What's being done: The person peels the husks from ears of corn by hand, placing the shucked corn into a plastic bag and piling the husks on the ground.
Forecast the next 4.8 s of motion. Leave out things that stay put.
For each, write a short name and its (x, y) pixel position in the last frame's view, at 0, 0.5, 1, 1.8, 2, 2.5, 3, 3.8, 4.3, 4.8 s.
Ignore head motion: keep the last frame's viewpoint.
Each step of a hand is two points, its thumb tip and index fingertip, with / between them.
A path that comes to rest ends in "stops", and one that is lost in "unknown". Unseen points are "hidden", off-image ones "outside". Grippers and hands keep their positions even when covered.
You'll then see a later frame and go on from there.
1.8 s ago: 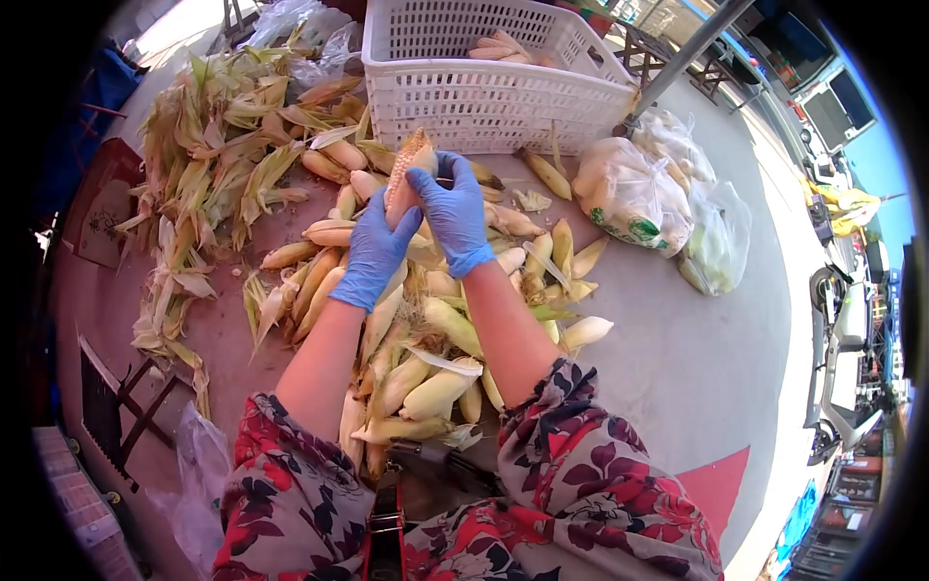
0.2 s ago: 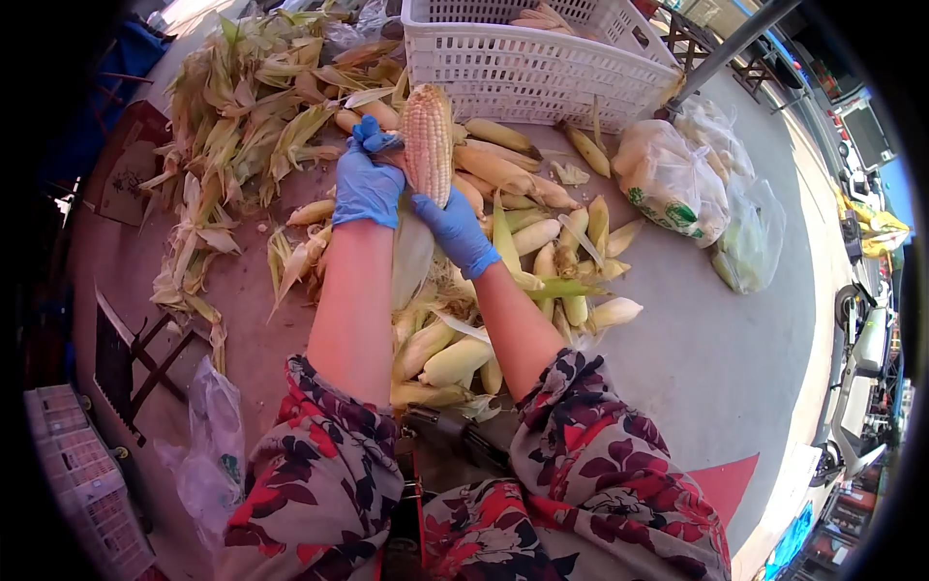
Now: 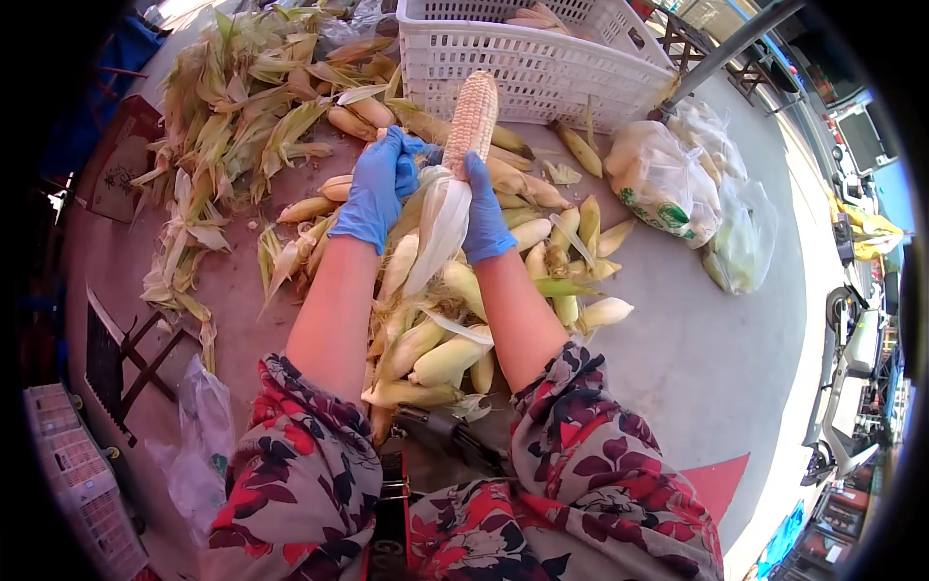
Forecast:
ear of corn: (470, 126) (399, 145) (337, 224) (403, 171) hidden hidden hidden hidden hidden hidden
ear of corn: hidden hidden hidden hidden hidden (456, 179) (374, 186) (476, 186) (417, 170) (349, 190)
bunch of corn husks: (438, 225) (409, 267) (501, 337) hidden hidden hidden hidden hidden hidden hidden
left hand: (397, 134)/(409, 153) (430, 161)/(427, 139) (347, 224)/(356, 219) (315, 223)/(322, 233) (330, 219)/(335, 227) (372, 186)/(382, 183) (339, 138)/(354, 134) (417, 205)/(422, 215) (439, 191)/(429, 184) (330, 152)/(347, 161)
right hand: (466, 159)/(435, 160) (391, 212)/(390, 185) (427, 326)/(440, 312) (395, 150)/(394, 165) (485, 17)/(465, 31) (463, 197)/(461, 191) (377, 234)/(399, 192) (516, 138)/(484, 131) (493, 154)/(473, 149) (339, 227)/(337, 237)

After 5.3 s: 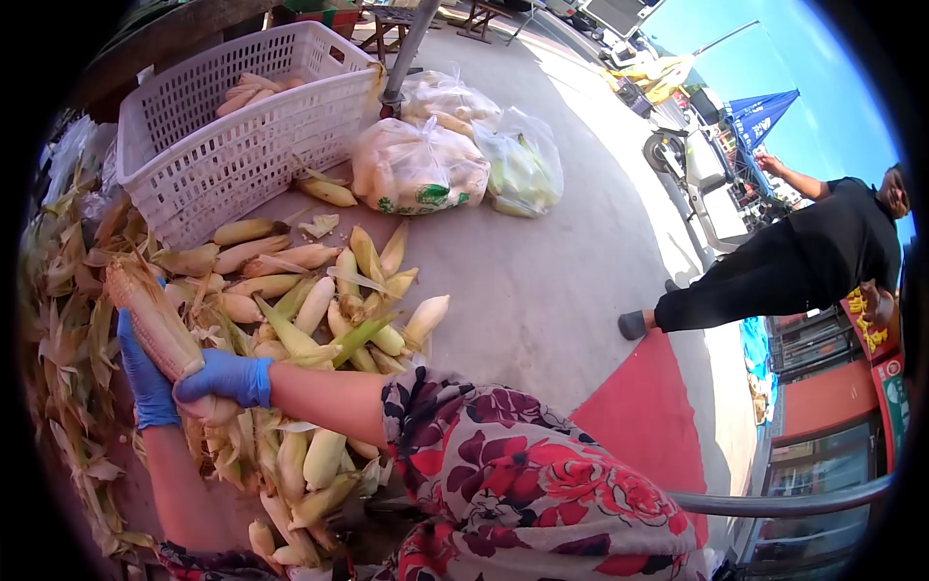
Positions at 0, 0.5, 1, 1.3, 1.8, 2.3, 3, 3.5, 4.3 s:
ear of corn: (154, 321) (186, 391) (183, 509) (153, 511) (148, 494) (167, 484) (146, 468) (161, 469) (144, 487)
bunch of corn husks: (208, 405) (247, 470) (245, 372) (48, 322) hidden hidden hidden hidden hidden
left hand: (126, 311)/(145, 287) (189, 382)/(186, 360) (180, 506)/(189, 476) (154, 515)/(138, 480) (164, 510)/(131, 485) (181, 494)/(147, 473) (151, 475)/(147, 458) (139, 472)/(138, 448) (117, 461)/(130, 443)
right hand: (181, 395)/(170, 382) (225, 466)/(223, 463) (256, 408)/(252, 387) (63, 325)/(73, 314) (128, 474)/(140, 471) (145, 449)/(157, 463) (170, 488)/(170, 475) (169, 446)/(177, 447) (147, 505)/(152, 517)

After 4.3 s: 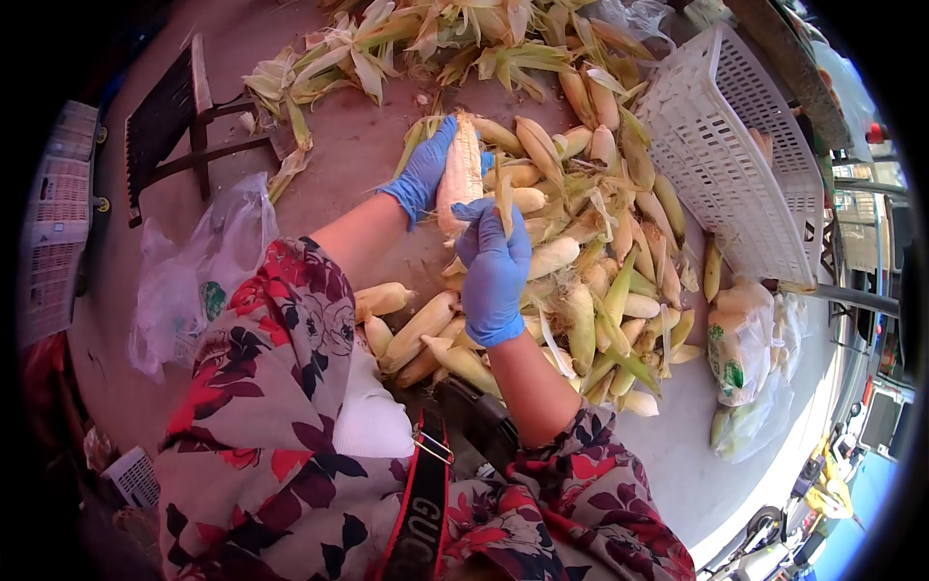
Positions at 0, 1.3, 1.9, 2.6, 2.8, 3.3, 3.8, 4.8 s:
ear of corn: (462, 176) (622, 203) (573, 214) (620, 194) (685, 169) (767, 297) outside hidden
folding stool with black woven seat: (174, 128) (174, 128) (168, 130) (297, 62) (304, 58) (293, 65) (305, 54) (305, 54)
thin pale husk leaf: (502, 196) (375, 222) (382, 217) (382, 217) (382, 217) (382, 217) (382, 217) hidden
left hand: (453, 117)/(476, 134) (359, 197)/(346, 153) (207, 108)/(197, 111) (309, 116)/(302, 81) (326, 105)/(313, 72) (349, 113)/(318, 74) (116, 253)/(119, 163) unknown
right hand: (488, 212)/(464, 215) (630, 211)/(603, 202) (581, 216)/(559, 219) (631, 198)/(608, 194) (694, 174)/(672, 170) (780, 308)/(751, 306) outside unknown

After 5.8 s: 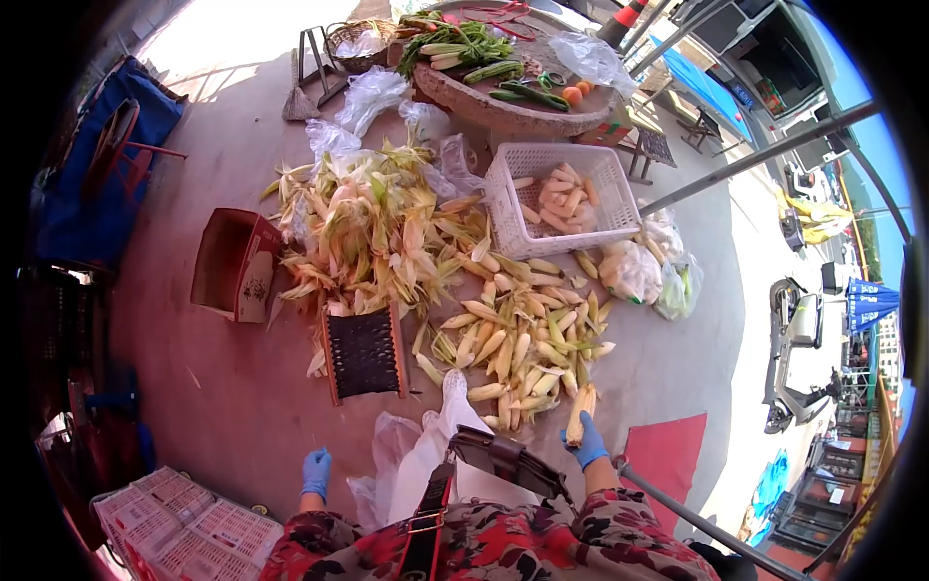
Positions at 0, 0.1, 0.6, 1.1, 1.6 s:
ear of corn: (581, 414) (575, 404) (571, 385) (592, 337) (604, 296)
left hand: (327, 453)/(325, 457) (323, 454)/(323, 460) (331, 437)/(335, 444) (333, 393)/(329, 401) (446, 199)/(443, 192)
right hand: (583, 411)/(572, 418) (579, 402)/(568, 410) (574, 382)/(566, 392) (598, 334)/(584, 342) (607, 296)/(598, 298)

